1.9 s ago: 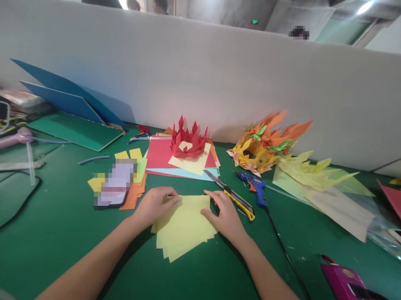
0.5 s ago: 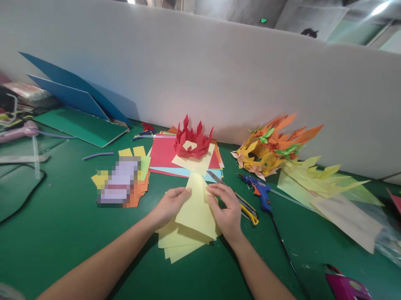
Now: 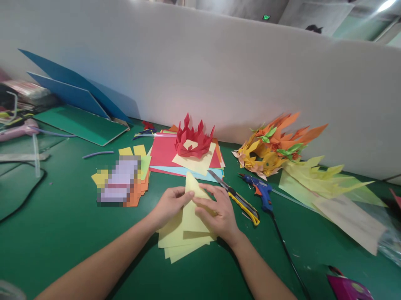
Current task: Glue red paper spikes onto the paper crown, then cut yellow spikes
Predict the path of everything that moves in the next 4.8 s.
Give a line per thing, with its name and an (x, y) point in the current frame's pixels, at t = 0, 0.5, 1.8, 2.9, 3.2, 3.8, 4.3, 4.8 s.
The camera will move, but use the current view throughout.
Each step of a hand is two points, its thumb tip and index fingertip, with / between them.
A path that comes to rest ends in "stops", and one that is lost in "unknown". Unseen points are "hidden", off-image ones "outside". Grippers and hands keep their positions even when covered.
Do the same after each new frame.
pale yellow paper sheet: (194, 205) (200, 206) (204, 209) (206, 216) (207, 218) (206, 221) (205, 223) (207, 225)
left hand: (199, 192)/(195, 200) (202, 200)/(199, 193) (198, 200)/(191, 197) (196, 205)/(204, 205) (195, 208)/(204, 206) (193, 212)/(207, 203) stops
right hand: (199, 204)/(193, 198) (205, 194)/(199, 190) (201, 196)/(199, 196) (206, 187)/(206, 194) (207, 188)/(207, 194) (206, 189)/(205, 193) (206, 188)/(205, 190) (208, 187)/(207, 190)

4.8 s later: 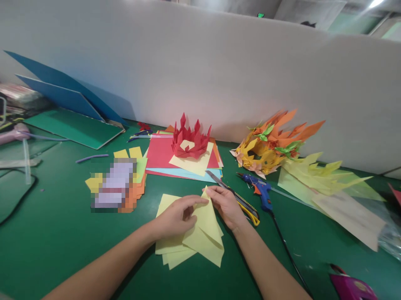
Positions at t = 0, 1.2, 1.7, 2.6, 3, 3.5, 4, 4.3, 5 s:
pale yellow paper sheet: (206, 228) (205, 233) (196, 212) (192, 213) (192, 212) (190, 212) (186, 206) (185, 207) (184, 209)
left hand: (192, 217)/(208, 205) (192, 220)/(210, 206) (185, 207)/(198, 191) (184, 203)/(187, 202) (188, 219)/(189, 198) (189, 221)/(189, 199) (187, 198)/(192, 191) (186, 199)/(193, 190) (188, 197)/(191, 193)
right hand: (206, 189)/(205, 192) (208, 192)/(210, 194) (203, 193)/(202, 183) (200, 199)/(188, 195) (200, 200)/(188, 194) (198, 200)/(188, 194) (199, 199)/(189, 193) (199, 200)/(190, 190) (207, 206)/(212, 219)

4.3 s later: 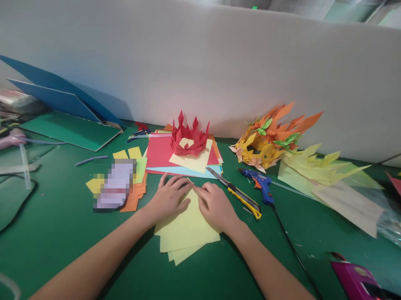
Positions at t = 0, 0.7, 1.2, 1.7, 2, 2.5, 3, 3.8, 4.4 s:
pale yellow paper sheet: (187, 204) (186, 207) (184, 206) (188, 204) (194, 203) (192, 208) (191, 207) (191, 197) (192, 197)
left hand: (188, 197)/(194, 188) (190, 195)/(192, 191) (188, 196)/(195, 199) (183, 191)/(190, 191) (177, 184)/(182, 187) (182, 194)/(187, 202) (187, 203)/(189, 202) (185, 204)/(187, 193) (181, 201)/(190, 204)
right hand: (201, 197)/(191, 188) (209, 202)/(214, 215) (208, 203)/(210, 214) (207, 199)/(208, 187) (208, 201)/(208, 184) (208, 207)/(194, 212) (207, 209)/(197, 215) (200, 201)/(198, 197) (201, 199)/(199, 200)

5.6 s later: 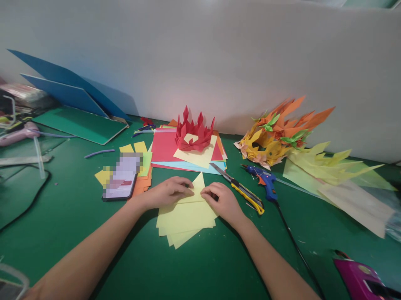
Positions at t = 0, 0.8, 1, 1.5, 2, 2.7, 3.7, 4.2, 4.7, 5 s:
yellow utility knife: (245, 194) (245, 194) (245, 194) (245, 194) (245, 194) (245, 194) (235, 185) (235, 197) stops
left hand: (186, 193)/(195, 197) (184, 192)/(194, 198) (186, 193)/(194, 198) (186, 193)/(192, 200) (185, 193)/(192, 200) (186, 201)/(194, 199) (192, 199)/(194, 204) (190, 198)/(193, 200) (191, 198)/(198, 196) (185, 191)/(198, 196)
right hand: (202, 194)/(201, 198) (203, 194)/(201, 199) (202, 200)/(199, 203) (189, 209)/(183, 208) (188, 209)/(182, 208) (216, 205)/(209, 207) (237, 187)/(230, 176) (232, 196)/(218, 189) (226, 197)/(214, 192) (225, 197)/(213, 193)

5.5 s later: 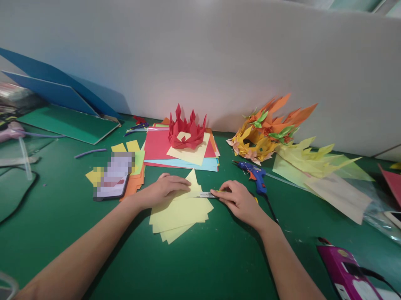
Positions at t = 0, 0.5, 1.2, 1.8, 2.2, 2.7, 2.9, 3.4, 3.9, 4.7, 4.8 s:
yellow utility knife: (228, 196) (224, 198) (220, 200) (219, 202) (219, 203) (218, 204) (215, 204) (210, 204) (209, 204) (201, 206) (201, 206)
left hand: (181, 189)/(191, 193) (182, 188)/(190, 193) (180, 189)/(192, 194) (182, 189)/(189, 194) (180, 191)/(189, 197) (176, 192)/(189, 195) (173, 195)/(189, 196) (173, 193)/(188, 196) (169, 191)/(188, 196) stops
right hand: (220, 196)/(208, 192) (215, 197)/(204, 193) (212, 201)/(202, 195) (212, 203)/(201, 197) (211, 203)/(201, 198) (210, 203)/(200, 199) (206, 203)/(197, 199) (202, 204)/(193, 199) (200, 205)/(192, 199) (193, 207)/(185, 201) (192, 207)/(185, 201)

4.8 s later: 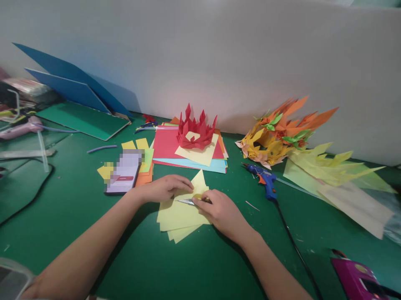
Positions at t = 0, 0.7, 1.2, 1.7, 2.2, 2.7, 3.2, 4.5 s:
pale yellow paper sheet: (199, 184) (199, 186) (198, 184) (199, 190) (204, 181) (213, 172) stops
yellow utility knife: (211, 207) (206, 208) (236, 188) (250, 200) stops
pale yellow paper strip: hidden hidden hidden hidden (191, 187) (164, 162) (160, 170) (160, 170)
pale yellow paper sheet: hidden hidden (187, 209) (187, 209) (187, 209) (187, 209) (190, 205) (197, 196)
left hand: (175, 189)/(194, 194) (179, 189)/(193, 195) (190, 202)/(195, 188) (187, 197)/(199, 187) (190, 186)/(192, 182) (163, 165)/(162, 158) (192, 198)/(193, 184) (202, 189)/(199, 193)
right hand: (199, 207)/(192, 200) (200, 211)/(192, 204) (232, 188)/(225, 179) (215, 192)/(206, 179) (217, 190)/(214, 181) (217, 187)/(210, 178) (200, 202)/(198, 193) (203, 201)/(199, 198)

